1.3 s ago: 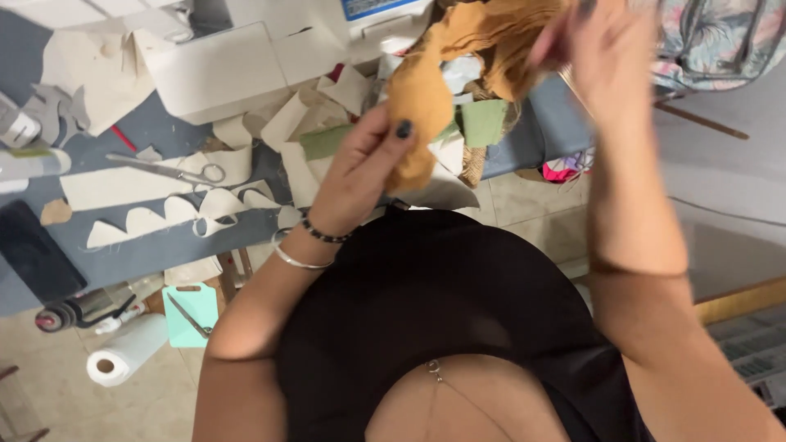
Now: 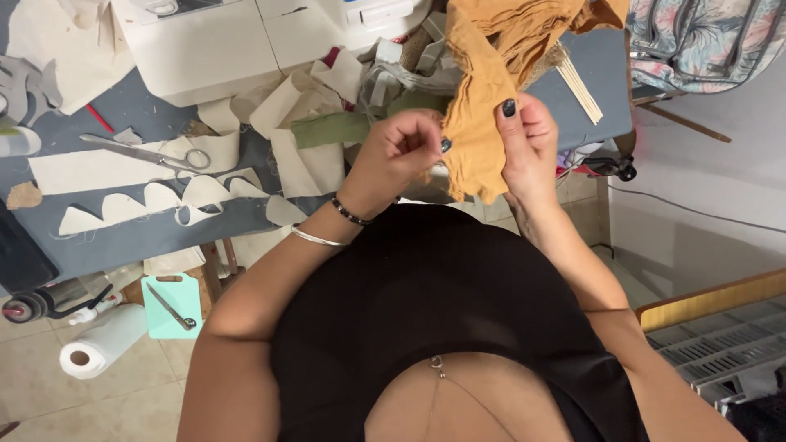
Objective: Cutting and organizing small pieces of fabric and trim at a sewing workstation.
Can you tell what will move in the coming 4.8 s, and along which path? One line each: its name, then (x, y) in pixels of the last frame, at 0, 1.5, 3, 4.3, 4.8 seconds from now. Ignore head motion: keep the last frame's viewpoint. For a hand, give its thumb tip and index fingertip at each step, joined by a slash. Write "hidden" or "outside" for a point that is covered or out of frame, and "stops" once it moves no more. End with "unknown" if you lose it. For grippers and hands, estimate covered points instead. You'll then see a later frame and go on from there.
large orange fabric piece: (491, 74) (534, 45) (509, 44) (509, 44) (457, 92)
large silver scissors: (156, 156) (156, 156) (152, 143) hidden (461, 139)
scalloped cream fabric strip: (147, 203) (147, 203) hidden (175, 177) (131, 173)
left hand: (443, 145)/(438, 140) (438, 141)/(445, 121) (403, 188)/(407, 181) (110, 227)/(25, 172) (93, 193)/(58, 145)
right hand: (510, 101)/(498, 102) (261, 177)/(236, 163) (245, 64)/(189, 74) unknown

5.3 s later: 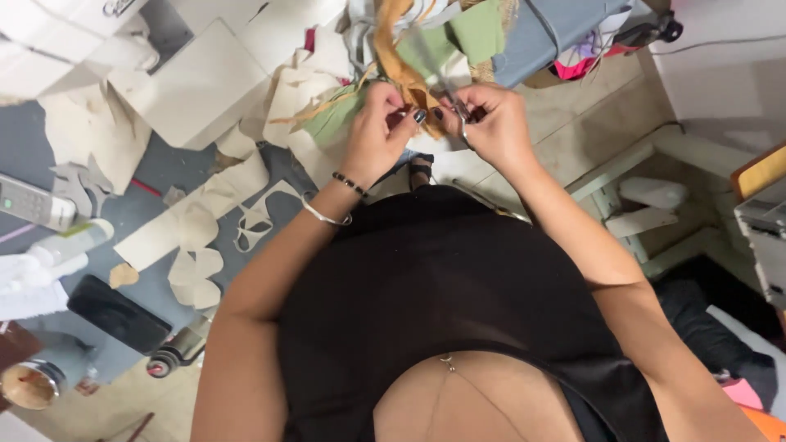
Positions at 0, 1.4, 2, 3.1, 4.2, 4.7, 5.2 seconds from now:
large orange fabric piece: (399, 61) (456, 40) (451, 40) (453, 40) (438, 59) (440, 56) (456, 92)
large silver scissors: (445, 86) (529, 157) (515, 137) (514, 138) (571, 66) (532, 52) (548, 57)
left hand: (412, 117)/(396, 106) (515, 97)/(536, 25) (514, 104)/(527, 33) (500, 139)/(506, 28) (471, 135)/(481, 65) (427, 90)/(419, 30) outside
right hand: (436, 111)/(445, 110) (527, 198)/(530, 208) (504, 176)/(505, 187) (503, 178)/(502, 193) (487, 113)/(489, 94) (478, 128)/(470, 103) (489, 109)/(490, 112)

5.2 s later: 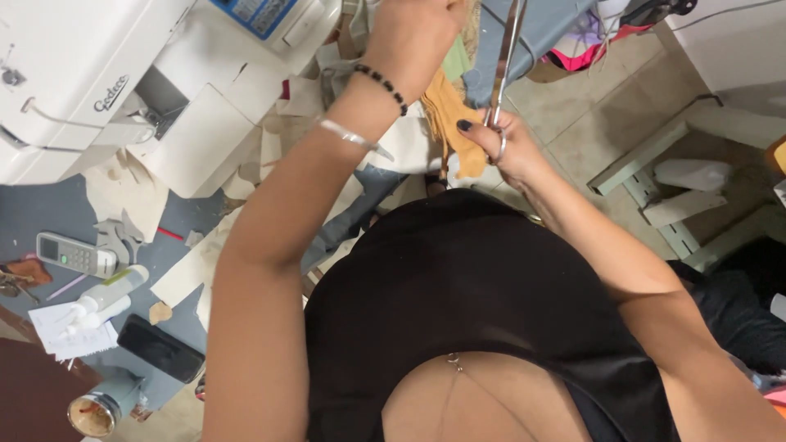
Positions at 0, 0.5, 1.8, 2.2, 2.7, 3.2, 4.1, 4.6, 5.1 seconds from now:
large orange fabric piece: (448, 104) (430, 78) (451, 82) (448, 74) (449, 78) (431, 69) (435, 63) (433, 53) (420, 49)
large silver scissors: (502, 71) (500, 73) (491, 162) (478, 153) (479, 153) (476, 150) (479, 155) (477, 147) (474, 146)
left hand: (408, 19)/(441, 9) (452, 119)/(440, 87) (454, 148)/(445, 73) (450, 143)/(442, 61) (456, 150)/(440, 56) (450, 153)/(428, 51) (443, 119)/(439, 55) (440, 115)/(441, 59) (432, 125)/(420, 46)
right hand: (460, 126)/(461, 129) (459, 122)/(456, 124) (511, 195)/(516, 212) (480, 191)/(489, 196) (485, 192)/(490, 197) (480, 193)/(491, 202) stops

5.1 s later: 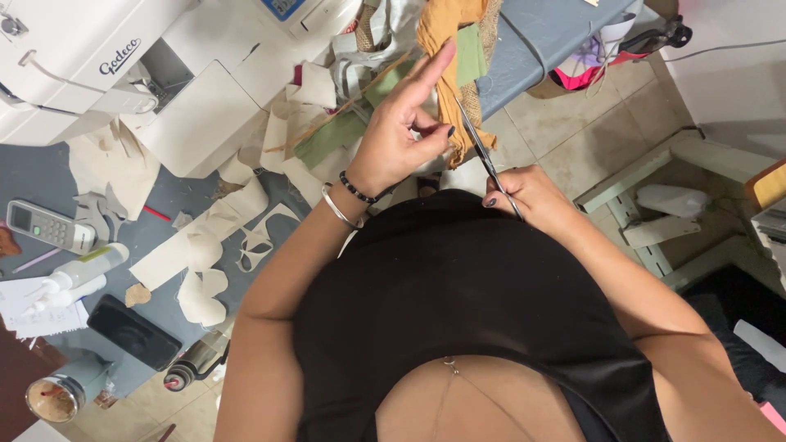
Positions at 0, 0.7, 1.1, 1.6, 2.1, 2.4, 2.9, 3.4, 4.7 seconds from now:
large orange fabric piece: (445, 49) (450, 49) (447, 54) (464, 63) (458, 64) (460, 63) (461, 57) (467, 57) (466, 50)
large silver scissors: (481, 152) (484, 147) (557, 112) (517, 57) (523, 54) (527, 54) (533, 134) (506, 140) (494, 139)
left hand: (447, 127)/(447, 46) (453, 141)/(457, 53) (437, 143)/(439, 55) (416, 122)/(421, 87) (445, 111)/(422, 105) (455, 124)/(477, 107) (458, 116)/(471, 48) (465, 128)/(479, 44) (469, 156)/(471, 50)
right hand: (482, 197)/(497, 205) (481, 194)/(498, 202) (538, 159)/(530, 164) (463, 104)/(470, 114) (473, 101)/(490, 111) (482, 102)/(497, 100) (541, 183)/(537, 186) (510, 178)/(512, 187) (492, 181)/(505, 191)

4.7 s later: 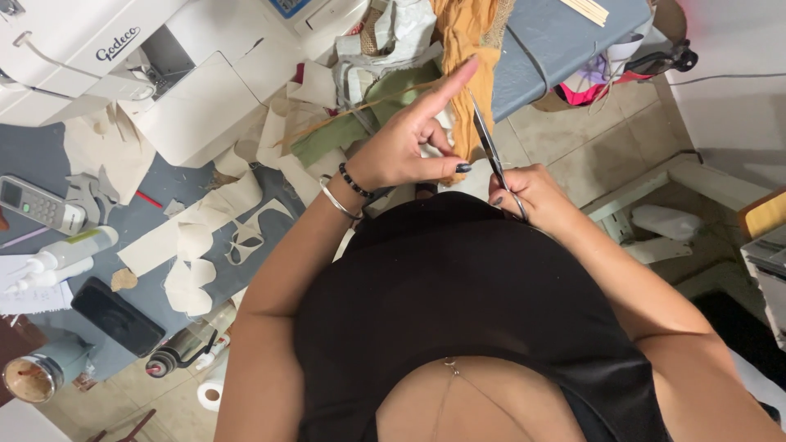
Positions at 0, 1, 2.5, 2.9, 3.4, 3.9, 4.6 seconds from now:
large orange fabric piece: (470, 61) (480, 46) (470, 63) stops
large silver scissors: (491, 152) (482, 148) (473, 90) (362, 108) (367, 122) stops
narrow orange fabric strip: hidden hidden (318, 108) (188, 248) (134, 331) (163, 336) (190, 258)
left hand: (465, 168)/(473, 64) (440, 152)/(471, 115) (305, 103)/(299, 90) (167, 248)/(156, 247) (51, 375)/(39, 377) (161, 346)/(140, 324) (174, 292)/(166, 269)
right hand: (487, 194)/(500, 204) (507, 199)/(516, 194) (467, 115)/(489, 97) (400, 121)/(371, 58) (212, 283)/(208, 288) (146, 353)/(146, 333) (248, 254)/(251, 242)

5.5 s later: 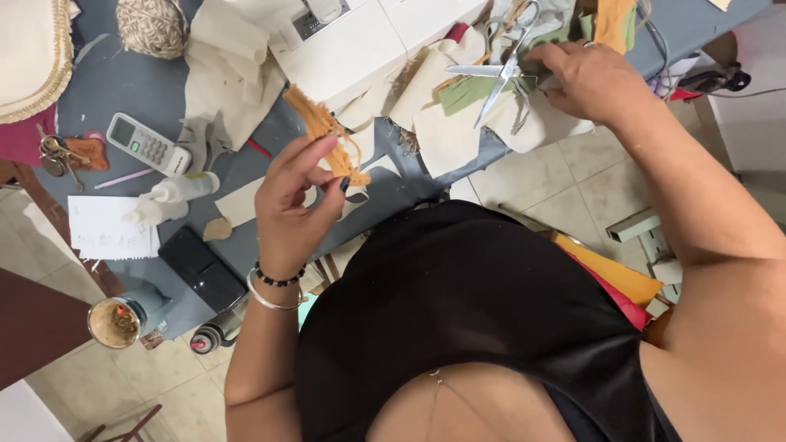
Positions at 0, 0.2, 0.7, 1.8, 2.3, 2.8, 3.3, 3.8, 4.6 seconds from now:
large silver scissors: (508, 71) (512, 72) hidden (455, 132) (428, 182) (454, 182) (455, 177) (430, 147) (437, 134)
narrow orange fabric strip: (325, 135) (318, 142) (302, 157) (320, 131) (273, 117) (255, 103) (279, 108) (308, 106) (313, 109)
left hand: (334, 177)/(332, 141) (329, 182)/(321, 141) (313, 202)/(303, 161) (336, 175)/(325, 133) (309, 168)/(280, 122) (297, 152)/(251, 111) (300, 148)/(266, 96) (324, 164)/(296, 99) (322, 167)/(300, 87)
right hand: (554, 93)/(535, 54) (550, 102)/(537, 55) (583, 64)/(590, 75) (447, 159)/(454, 147) (448, 246)/(447, 214) (466, 256)/(437, 237) (455, 217)/(461, 156) (441, 176)/(462, 129) (453, 169)/(475, 127)

